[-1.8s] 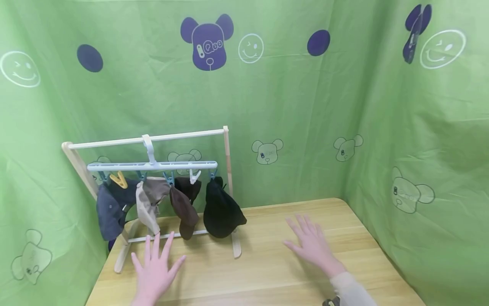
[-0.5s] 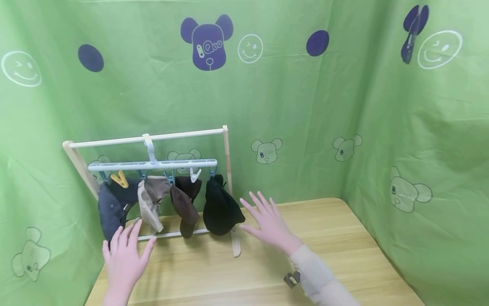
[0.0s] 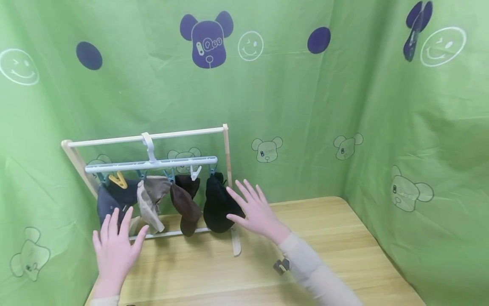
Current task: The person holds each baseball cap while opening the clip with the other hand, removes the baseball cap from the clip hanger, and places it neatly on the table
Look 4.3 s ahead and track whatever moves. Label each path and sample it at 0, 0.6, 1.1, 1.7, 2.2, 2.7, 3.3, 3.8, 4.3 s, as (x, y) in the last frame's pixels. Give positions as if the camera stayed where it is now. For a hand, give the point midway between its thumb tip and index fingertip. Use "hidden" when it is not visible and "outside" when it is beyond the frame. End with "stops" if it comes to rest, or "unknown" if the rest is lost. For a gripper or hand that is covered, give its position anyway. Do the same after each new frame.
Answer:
left hand: (153, 216) (141, 198) (133, 183) (118, 158) (118, 143) (117, 135) stops
right hand: (240, 200) (228, 175) (220, 153) (208, 138) (204, 137) (205, 137) (207, 136) stops

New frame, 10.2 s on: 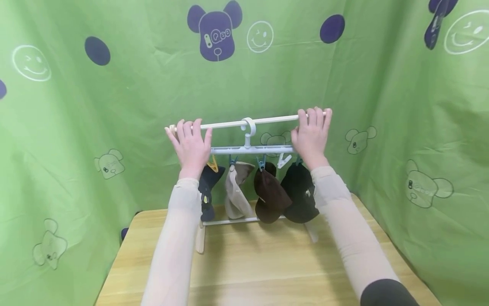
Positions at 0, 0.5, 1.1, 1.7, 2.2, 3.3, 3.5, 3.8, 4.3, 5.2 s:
navy baseball cap: (209, 185) (210, 185) (210, 185) (210, 185) (210, 185) (207, 184) (206, 185) (206, 188) (204, 195) (207, 205)
left hand: (217, 123) (218, 125) (218, 137) (214, 157) (212, 177) (220, 191) (219, 193) (217, 198) (215, 203) (217, 210)
right hand: (310, 120) (310, 120) (307, 126) (292, 141) (274, 156) (241, 169) (235, 171) (228, 174) (219, 179) (212, 181)

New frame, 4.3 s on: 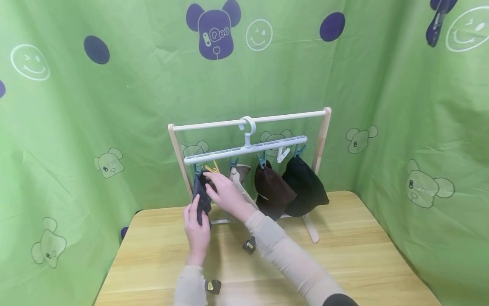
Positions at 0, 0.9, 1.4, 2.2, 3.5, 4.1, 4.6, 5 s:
navy baseball cap: (202, 194) (205, 204) (206, 206) (204, 209) (206, 211) (204, 216) (200, 217) (195, 218)
left hand: (213, 202) (216, 209) (217, 213) (213, 217) (209, 218) (205, 221) (200, 222) (194, 224)

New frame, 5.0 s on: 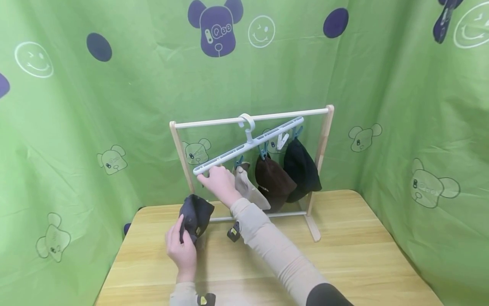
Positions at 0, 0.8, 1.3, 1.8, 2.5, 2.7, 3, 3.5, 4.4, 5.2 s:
navy baseball cap: (196, 216) (178, 224) (170, 226) (167, 227) (155, 232) (153, 234) (146, 238) (151, 237) (160, 242) (147, 255)
left hand: (195, 222) (178, 230) (169, 234) (165, 236) (153, 243) (150, 246) (145, 248) (151, 249) (175, 248) (167, 258)

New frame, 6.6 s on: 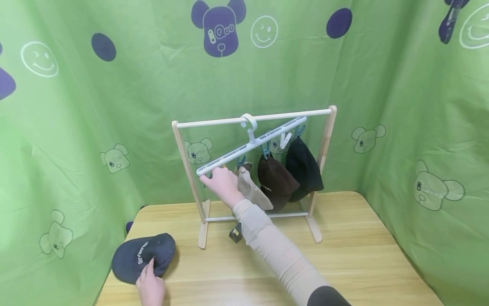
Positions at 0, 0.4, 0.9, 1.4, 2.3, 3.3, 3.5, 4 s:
light blue clip hanger: (252, 144) (252, 144) (252, 144) (246, 147) (240, 146) stops
left hand: (167, 266) (169, 269) (167, 270) (166, 267) (169, 251) (185, 230) (188, 227) (205, 216)
right hand: (220, 180) (221, 180) (219, 181) (222, 183) (221, 183) (227, 180) (231, 175) (244, 164)

